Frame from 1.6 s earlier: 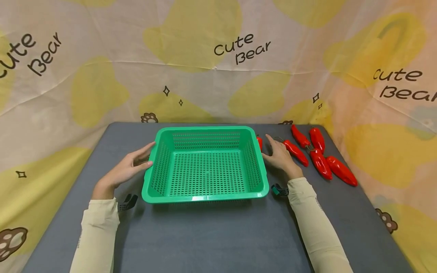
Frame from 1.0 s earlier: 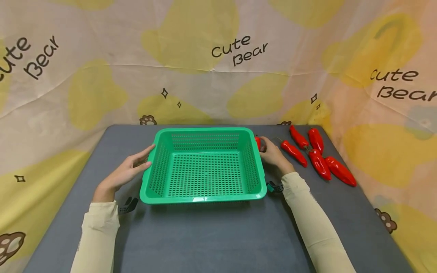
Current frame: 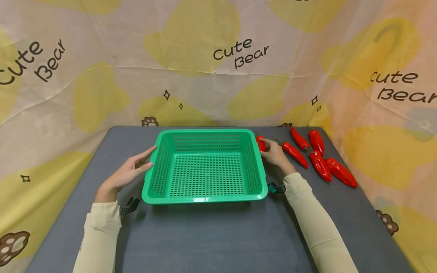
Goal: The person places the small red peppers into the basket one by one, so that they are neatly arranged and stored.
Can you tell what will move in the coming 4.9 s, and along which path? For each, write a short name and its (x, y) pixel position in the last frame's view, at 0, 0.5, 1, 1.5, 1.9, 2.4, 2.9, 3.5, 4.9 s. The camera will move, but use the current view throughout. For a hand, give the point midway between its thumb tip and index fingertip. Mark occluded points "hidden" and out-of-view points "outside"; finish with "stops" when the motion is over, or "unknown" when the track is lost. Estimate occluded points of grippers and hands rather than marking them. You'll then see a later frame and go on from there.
small red pepper: (261, 144) (268, 139) (266, 129) (253, 122) (233, 128) (211, 138) (192, 157) (185, 167) (178, 174)
right hand: (257, 144) (266, 134) (265, 124) (251, 118) (232, 124) (210, 135) (189, 153) (179, 164) (192, 149)

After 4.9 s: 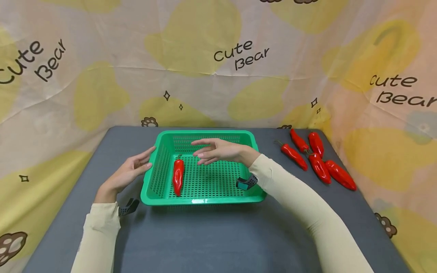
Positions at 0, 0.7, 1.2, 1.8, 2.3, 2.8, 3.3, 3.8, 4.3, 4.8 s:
small red pepper: (294, 156) (294, 156) (294, 156) (294, 156) (294, 156) (294, 156) (295, 159) (291, 160) (289, 151) (272, 135)
right hand: (192, 151) (215, 141) (234, 136) (261, 130) (282, 132) (291, 138) (287, 151) (284, 156) (284, 145) (271, 128)

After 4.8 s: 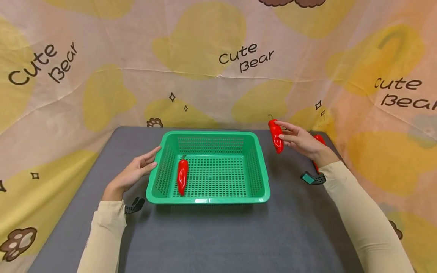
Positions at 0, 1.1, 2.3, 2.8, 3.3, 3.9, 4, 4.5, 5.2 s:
small red pepper: (277, 136) (231, 141) (208, 158) (201, 163) (198, 168) (199, 174) (197, 175) (196, 180) (198, 181)
right hand: (275, 129) (228, 134) (203, 152) (196, 157) (192, 163) (193, 170) (193, 171) (194, 176) (194, 174)

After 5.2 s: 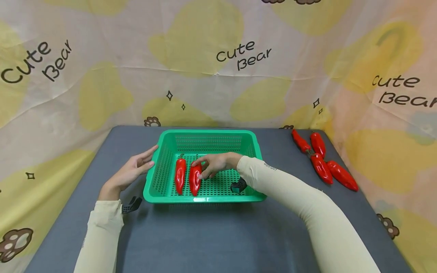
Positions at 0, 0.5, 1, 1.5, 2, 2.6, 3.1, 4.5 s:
right hand: (192, 173) (196, 167) (201, 155) (205, 146) (213, 139) (230, 137) (243, 139) (297, 147)

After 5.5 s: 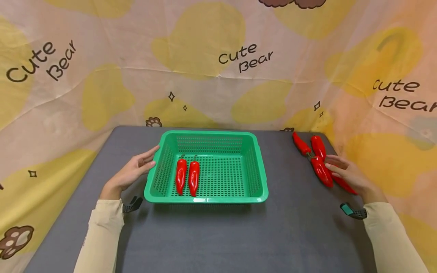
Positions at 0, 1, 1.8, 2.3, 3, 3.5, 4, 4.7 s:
small red pepper: (322, 172) (320, 171) (319, 173) (329, 167) (303, 155) (289, 151) (275, 146) (260, 143)
right hand: (323, 162) (318, 167) (312, 167) (320, 161) (298, 152) (284, 148) (271, 143) (256, 138)

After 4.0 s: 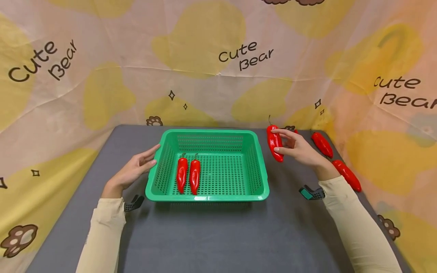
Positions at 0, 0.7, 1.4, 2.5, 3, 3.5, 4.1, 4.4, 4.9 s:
small red pepper: (275, 143) (259, 140) (237, 142) (212, 160) (210, 165) (209, 173) (208, 178) (209, 178) (212, 177)
right hand: (272, 141) (256, 136) (233, 138) (206, 155) (204, 161) (204, 168) (206, 171) (206, 172) (209, 167)

